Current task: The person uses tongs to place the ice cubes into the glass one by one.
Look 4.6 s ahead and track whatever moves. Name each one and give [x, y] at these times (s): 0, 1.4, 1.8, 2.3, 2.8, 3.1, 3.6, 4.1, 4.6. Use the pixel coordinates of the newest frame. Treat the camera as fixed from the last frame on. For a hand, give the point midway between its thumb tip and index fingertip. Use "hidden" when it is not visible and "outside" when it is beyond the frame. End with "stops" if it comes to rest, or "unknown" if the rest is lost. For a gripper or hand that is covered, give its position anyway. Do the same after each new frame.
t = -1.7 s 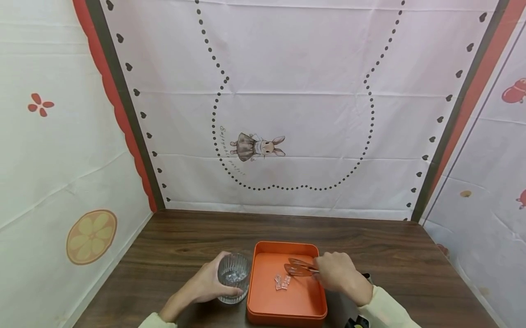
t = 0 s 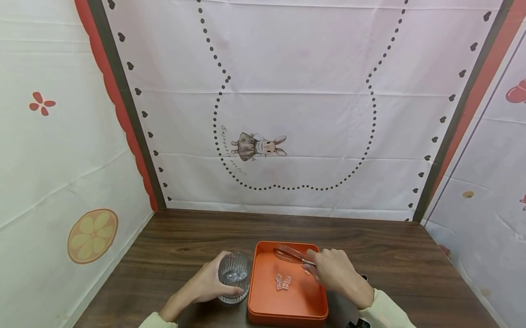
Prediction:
metal tongs: [305, 260] [302, 256] [297, 255] [281, 256] [267, 257] [265, 256] [264, 258] [269, 258] [277, 258]
clear ice cube: [280, 256] [275, 253] [269, 252] [249, 253] [236, 257] [234, 257] hidden hidden hidden
right hand: [296, 264] [294, 260] [289, 259] [270, 260] [257, 261] [254, 259] [255, 262] [258, 261] [266, 261]

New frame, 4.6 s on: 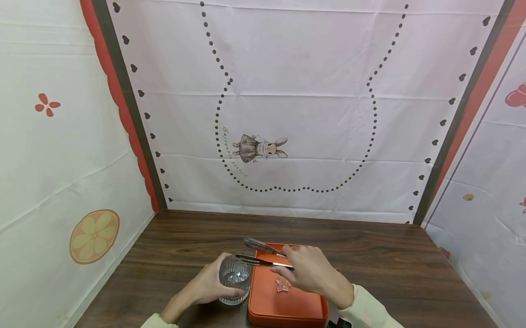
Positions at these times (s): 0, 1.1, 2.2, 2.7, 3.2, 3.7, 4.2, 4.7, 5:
metal tongs: [278, 259] [306, 262] [304, 272] [304, 271] [303, 266] [303, 260] [302, 259] stops
clear ice cube: [279, 281] [279, 281] [280, 277] [278, 272] [278, 264] [277, 258] [276, 257] stops
right hand: [267, 262] [295, 264] [298, 275] [297, 273] [295, 267] [296, 263] stops

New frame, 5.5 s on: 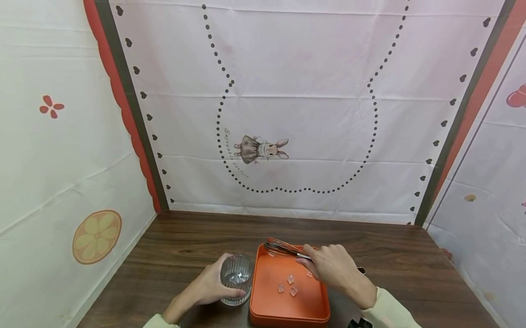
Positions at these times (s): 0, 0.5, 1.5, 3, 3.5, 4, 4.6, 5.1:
metal tongs: [299, 254] [288, 253] [274, 255] [285, 256] [304, 259] [313, 267] [315, 273] [314, 274]
clear ice cube: [271, 252] [259, 252] [243, 256] hidden hidden hidden hidden hidden
right hand: [293, 258] [283, 258] [266, 258] [277, 261] [292, 261] [303, 268] [307, 275] [307, 278]

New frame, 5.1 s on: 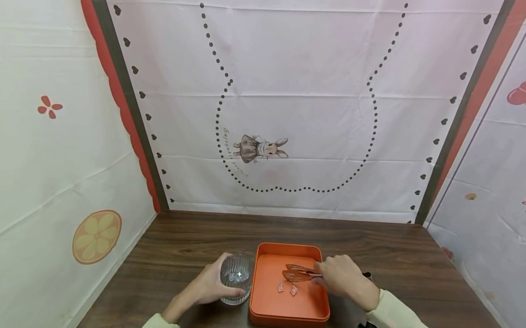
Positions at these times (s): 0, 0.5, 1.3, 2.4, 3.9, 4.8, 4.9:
metal tongs: [313, 273] [312, 274] [309, 271] [304, 266] [301, 256] [283, 252] [280, 252]
clear ice cube: [290, 277] [289, 275] [286, 270] [278, 263] [272, 252] [252, 249] [248, 249]
right hand: [306, 277] [305, 277] [303, 274] [298, 269] [293, 259] [277, 258] [274, 257]

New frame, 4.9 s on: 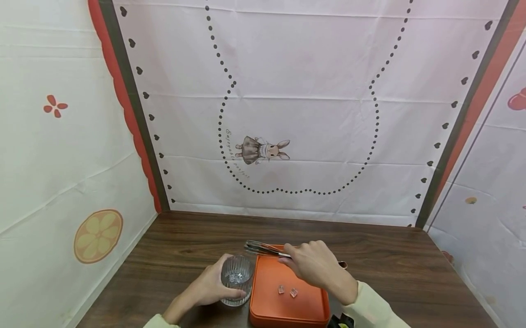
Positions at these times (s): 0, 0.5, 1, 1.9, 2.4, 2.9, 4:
metal tongs: [281, 253] [271, 255] [270, 256] [280, 256] [288, 257] [300, 262] [305, 284]
clear ice cube: [250, 250] [240, 252] [239, 254] hidden hidden hidden hidden
right hand: [276, 259] [266, 259] [263, 259] [270, 260] [279, 260] [290, 264] [296, 286]

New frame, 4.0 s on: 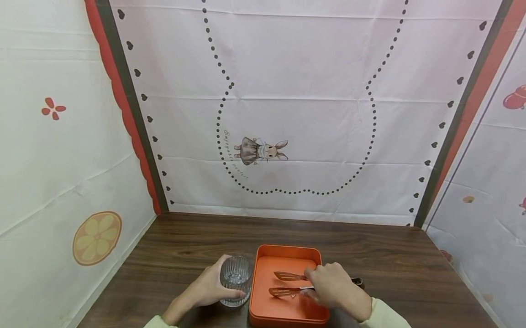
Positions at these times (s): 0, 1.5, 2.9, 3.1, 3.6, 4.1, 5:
metal tongs: [304, 284] [298, 278] [298, 263] [297, 261] [293, 258] [282, 257] [271, 259]
clear ice cube: [280, 291] [274, 276] [272, 259] [271, 257] [267, 255] [254, 254] [242, 256]
right hand: [295, 286] [291, 281] [291, 268] [291, 265] [287, 263] [275, 261] [264, 262]

